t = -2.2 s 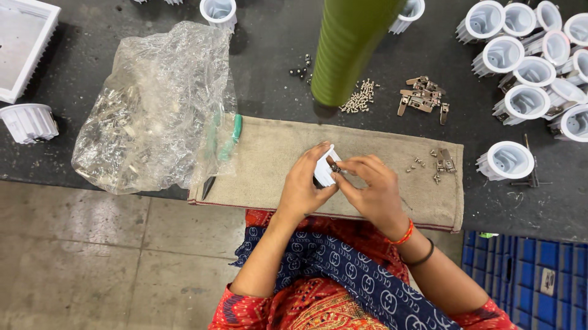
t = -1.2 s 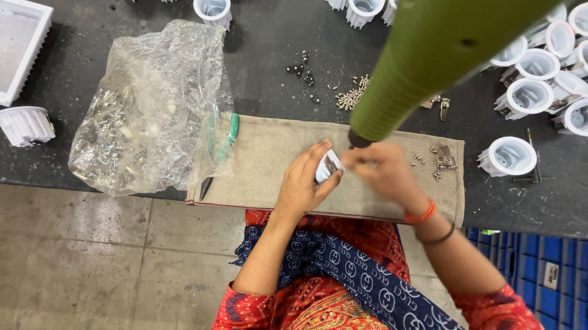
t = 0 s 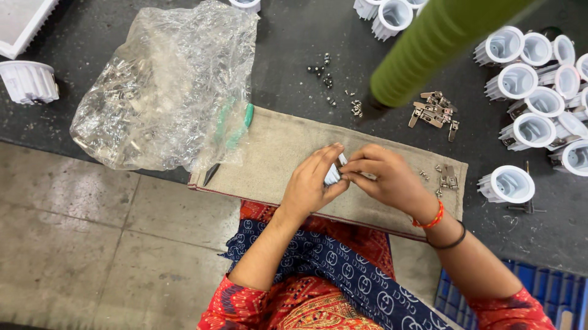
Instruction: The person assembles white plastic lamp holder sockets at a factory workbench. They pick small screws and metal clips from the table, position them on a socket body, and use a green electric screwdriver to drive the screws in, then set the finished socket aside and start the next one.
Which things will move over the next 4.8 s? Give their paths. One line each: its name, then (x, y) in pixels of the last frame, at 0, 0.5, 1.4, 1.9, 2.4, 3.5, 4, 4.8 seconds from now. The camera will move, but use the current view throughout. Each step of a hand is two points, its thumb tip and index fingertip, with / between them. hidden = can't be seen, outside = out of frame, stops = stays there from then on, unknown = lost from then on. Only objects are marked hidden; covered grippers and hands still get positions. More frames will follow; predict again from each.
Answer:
green electric screwdriver: (436, 37) (436, 37) (436, 37) (413, 26) (497, 122) (489, 144) (496, 146) outside
white plastic lamp socket: (334, 171) (336, 170) (336, 170) (339, 168) (340, 169) (344, 170) (347, 170) (352, 176)
metal spring clip: (339, 166) (341, 167) (341, 165) (340, 168) (344, 169) (349, 171) (350, 171) (357, 171)
left hand: (345, 181)/(340, 146) (348, 178)/(341, 145) (348, 177)/(341, 145) (350, 175)/(340, 145) (353, 175)/(343, 146) (357, 177)/(346, 145) (357, 178)/(347, 148) (355, 192)/(362, 155)
right hand: (349, 179)/(344, 171) (351, 173)/(349, 167) (347, 165)/(348, 161) (398, 49)/(422, 15) (402, 133)/(420, 124) (390, 146)/(413, 136) (390, 151)/(410, 139) (350, 182)/(351, 148)

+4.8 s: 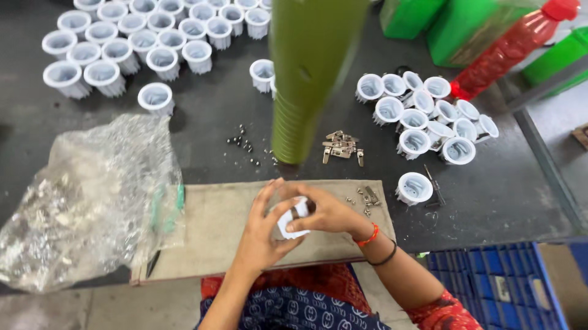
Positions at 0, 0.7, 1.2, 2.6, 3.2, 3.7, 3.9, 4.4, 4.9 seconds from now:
green electric screwdriver: (308, 64) (308, 64) (308, 64) (376, 143) (385, 140) (349, 147) (383, 134) (394, 138) (390, 138)
white plastic lamp socket: (293, 219) (385, 65) stops
white plastic lamp socket: (263, 74) (263, 74) (254, 128) (279, 219) stops
small black screw: hidden hidden hidden hidden hidden hidden (258, 176) (284, 213) (285, 215)
left hand: (300, 232)/(292, 198) (262, 105)/(265, 75) (241, 124)/(249, 123) (276, 219)/(278, 186) (235, 135)/(235, 128) (235, 146)/(234, 145) (254, 183)/(253, 176) (281, 220)/(279, 213) (281, 225)/(280, 217)
right hand: (291, 225)/(285, 195) (361, 65)/(379, 64) (351, 83)/(340, 39) (303, 180)/(313, 161) (302, 176)/(311, 163) (286, 184)/(297, 161) (301, 174)/(313, 154) (315, 174)/(327, 159) (309, 176)/(319, 161)

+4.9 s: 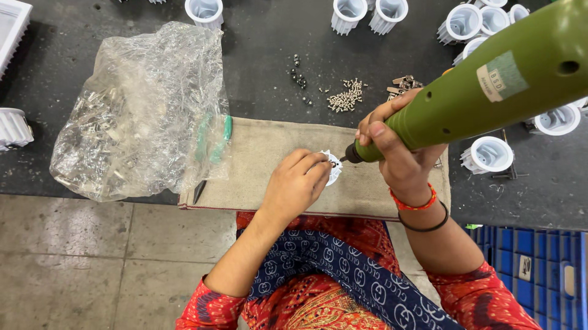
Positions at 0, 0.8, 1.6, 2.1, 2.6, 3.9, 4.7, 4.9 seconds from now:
green electric screwdriver: (482, 92) (463, 101) (449, 95) (465, 94) (443, 68) (435, 90) (399, 7) (399, 7)
white plastic lamp socket: (329, 169) (329, 169) (329, 169) (327, 166) (329, 166) (323, 165) (313, 162) (314, 162)
left hand: (327, 174)/(328, 165) (327, 169)/(327, 164) (329, 168)/(329, 165) (342, 180)/(322, 148) (340, 179)/(322, 145) (329, 181)/(321, 143) (327, 172)/(300, 135) (327, 171)/(301, 135)
right hand: (378, 125)/(395, 108) (366, 130)/(385, 114) (361, 130)/(380, 112) (366, 130)/(382, 113) (358, 120)/(375, 97) (358, 127)/(375, 104) (388, 93)/(379, 85) (392, 104)/(382, 97)

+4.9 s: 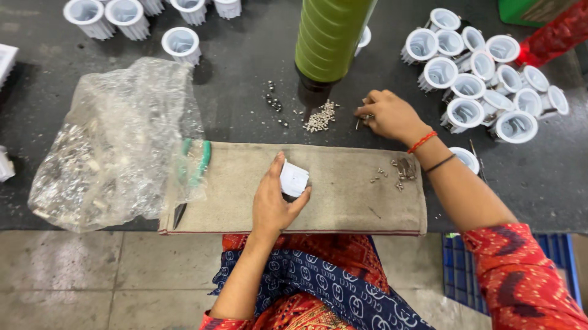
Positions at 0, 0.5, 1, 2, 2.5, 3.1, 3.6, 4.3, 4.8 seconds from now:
green electric screwdriver: (333, 27) (333, 27) (333, 27) (333, 27) (333, 27) (333, 27) (333, 27) (333, 27) (339, 57)
white plastic lamp socket: (293, 180) (296, 179) (303, 180) (304, 178) (302, 180) (301, 180) (302, 178) stops
metal spring clip: (360, 120) (333, 170) (325, 169) (306, 178) stops
left hand: (307, 188)/(279, 154) (311, 187)/(282, 154) (316, 191)/(291, 157) (314, 182)/(300, 154) (315, 182)/(294, 156) (315, 186)/(294, 156) (314, 181)/(295, 154) (316, 179)/(295, 153) (317, 177)/(295, 154)
right hand: (368, 120)/(358, 113) (338, 182)/(339, 176) (327, 181)/(330, 169) (330, 161)/(324, 158) (332, 128)/(334, 124) (314, 183)/(306, 179) (312, 176)/(310, 172) (313, 167)/(312, 164) (370, 26)/(382, 10)

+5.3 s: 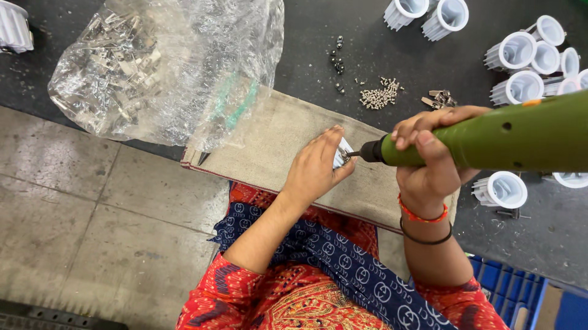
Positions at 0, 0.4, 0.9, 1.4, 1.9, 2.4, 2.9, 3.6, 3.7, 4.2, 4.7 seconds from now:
green electric screwdriver: (505, 138) (500, 141) (494, 150) (487, 138) (535, 135) (515, 137) (476, 97) outside stops
white plastic lamp socket: (342, 154) (342, 154) (347, 155) (346, 156) (326, 169) (331, 158) (337, 156) (328, 159) (326, 161) (328, 161) (333, 155)
left hand: (354, 160)/(339, 128) (354, 159)/(340, 128) (356, 163)/(343, 130) (355, 163)/(343, 131) (335, 184)/(322, 137) (342, 172)/(334, 140) (345, 164)/(337, 132) (337, 168)/(327, 132) (337, 170)/(326, 134) (337, 167)/(326, 133) (341, 165)/(330, 129)
right hand: (428, 133)/(448, 122) (425, 135)/(445, 123) (417, 142)/(442, 133) (411, 141)/(435, 126) (423, 141)/(449, 125) (389, 145)/(414, 128) (383, 120)/(400, 98) (477, 117)/(465, 107) (482, 113)/(472, 107) (418, 131)/(426, 123) (405, 125)/(408, 110)

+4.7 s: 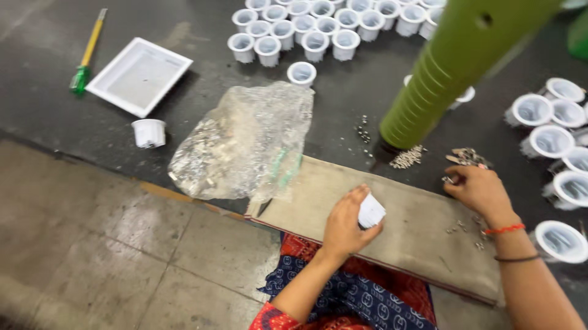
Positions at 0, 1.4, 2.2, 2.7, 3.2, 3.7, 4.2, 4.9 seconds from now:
green electric screwdriver: (459, 55) (459, 55) (459, 55) (459, 55) (459, 55) (459, 55) (459, 55) (546, 147)
metal spring clip: (450, 180) (371, 214) (367, 215) (368, 216) (370, 211) (372, 213) stops
right hand: (444, 184)/(445, 170) (373, 226)/(377, 212) (401, 157)/(402, 147) (386, 149)/(389, 149) (376, 222)/(374, 215) (377, 219)/(379, 212) (377, 216)/(384, 212) (441, 155)/(463, 145)

